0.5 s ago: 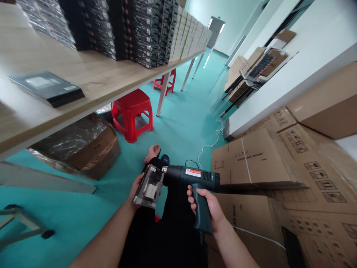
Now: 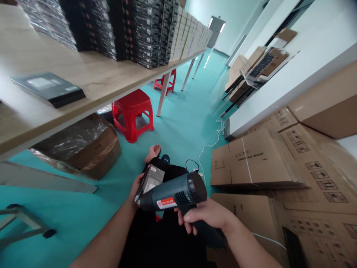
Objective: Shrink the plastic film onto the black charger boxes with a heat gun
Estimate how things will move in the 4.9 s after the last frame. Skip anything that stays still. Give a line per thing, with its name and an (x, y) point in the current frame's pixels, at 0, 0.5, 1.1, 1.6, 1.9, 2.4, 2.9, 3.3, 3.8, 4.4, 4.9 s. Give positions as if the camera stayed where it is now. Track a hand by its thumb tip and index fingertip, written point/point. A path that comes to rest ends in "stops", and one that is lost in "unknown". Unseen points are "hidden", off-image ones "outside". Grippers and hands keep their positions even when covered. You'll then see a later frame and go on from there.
dark teal heat gun: (178, 196) (178, 182) (191, 170) (192, 181) (180, 180) (190, 181) (180, 188) (186, 183) (191, 183) (192, 182) (192, 180)
black charger box in plastic film: (151, 182) (147, 188) (149, 185) (150, 184) (150, 187) (149, 183) (139, 178) (144, 176) (146, 178) (145, 177) (144, 174)
left hand: (147, 174)/(153, 172) (146, 174)/(155, 173) (144, 174)/(151, 173) (145, 174)/(152, 174) (147, 175)/(153, 173) (143, 172)/(155, 173) (136, 172)/(144, 173) (134, 173)/(144, 172) (136, 173)/(146, 172) (138, 175)/(144, 171) (139, 177)/(142, 171)
right hand: (184, 215)/(177, 210) (180, 201)/(174, 198) (187, 182)/(183, 179) (192, 197)/(186, 194) (181, 201)/(175, 197) (190, 199)/(185, 195) (183, 204)/(176, 199) (183, 198)/(178, 194) (188, 197)/(182, 192) (192, 194)/(186, 190) (189, 190)/(184, 187)

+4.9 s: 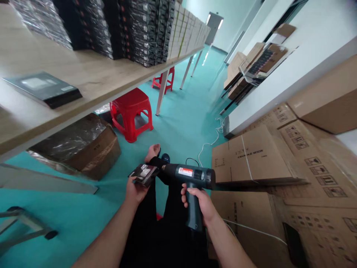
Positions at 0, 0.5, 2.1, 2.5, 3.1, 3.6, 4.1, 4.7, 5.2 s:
dark teal heat gun: (192, 179) (198, 185) (203, 180) (195, 177) (196, 197) (199, 200) (207, 187) (203, 180) (195, 204)
black charger box in plastic film: (144, 173) (142, 175) hidden (153, 185) (145, 179) (146, 179) (158, 178) (151, 179) (143, 179)
right hand: (189, 189)/(184, 186) (198, 197)/(191, 194) (202, 194)/(194, 189) (196, 193)/(188, 189) (199, 217)/(191, 210) (202, 217)/(193, 211) (207, 203)/(199, 197) (201, 194)/(194, 189) (203, 229)/(194, 221)

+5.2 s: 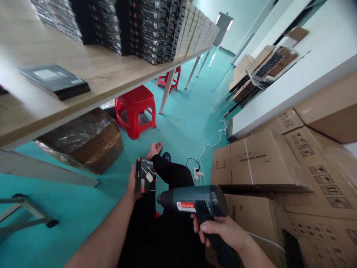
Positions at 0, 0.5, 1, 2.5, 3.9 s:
dark teal heat gun: (196, 204) (218, 185) (211, 184) (194, 181) (202, 180)
black charger box in plastic film: (146, 176) (161, 173) (161, 174) (159, 175) (154, 173)
left hand: (136, 166)/(150, 168) (156, 177)/(158, 170) (154, 179)/(159, 172) (151, 177)/(155, 171) (147, 177)/(150, 169)
right hand: (203, 228)/(194, 220) (217, 198)/(209, 194) (211, 197)/(204, 193) (192, 198)/(187, 192) (196, 191)/(192, 189)

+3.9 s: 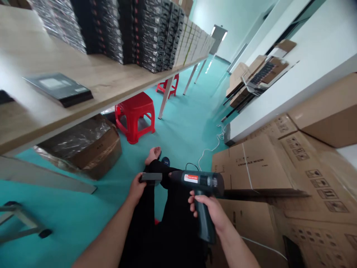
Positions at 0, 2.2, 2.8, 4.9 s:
dark teal heat gun: (199, 184) (185, 172) (172, 193) hidden
black charger box in plastic film: (151, 178) (145, 187) hidden (139, 181)
left hand: (145, 182)/(147, 174) (139, 174)/(149, 175) unknown
right hand: (194, 195)/(189, 193) (184, 189)/(179, 185) (177, 211)/(170, 205) unknown

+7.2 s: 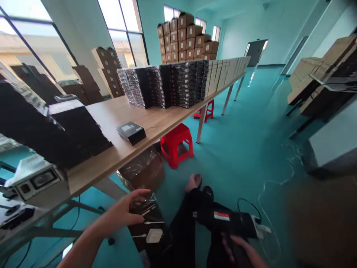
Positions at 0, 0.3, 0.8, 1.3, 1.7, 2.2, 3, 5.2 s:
dark teal heat gun: hidden (228, 226) (228, 225) (287, 250) (276, 253) (259, 248) (263, 237) (239, 256)
black charger box in plastic film: (150, 229) (147, 262) (156, 261) (198, 206) (204, 219) (203, 221) (201, 219) (194, 220)
left hand: (144, 216)/(151, 190) (140, 247)/(152, 229) outside/(160, 249) (197, 213)/(194, 204) (198, 223)/(200, 215) (197, 224)/(200, 218) (195, 221)/(198, 215) (193, 206)/(185, 198)

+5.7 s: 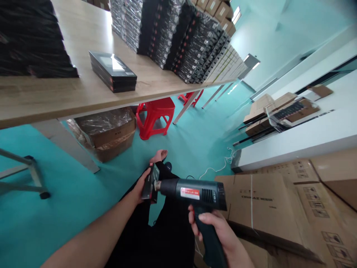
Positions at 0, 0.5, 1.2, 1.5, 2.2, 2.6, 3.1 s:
dark teal heat gun: (197, 196) (191, 188) (194, 201) (198, 203) (208, 198) (203, 193) (199, 184)
black charger box in plastic film: (155, 185) (153, 184) (151, 178) (153, 178) (155, 185) stops
right hand: (198, 214)/(190, 206) (189, 202)/(183, 197) (191, 224)/(184, 215) (194, 221)/(188, 213) (206, 207)/(198, 202) (202, 203)/(195, 198) (195, 204)/(189, 197)

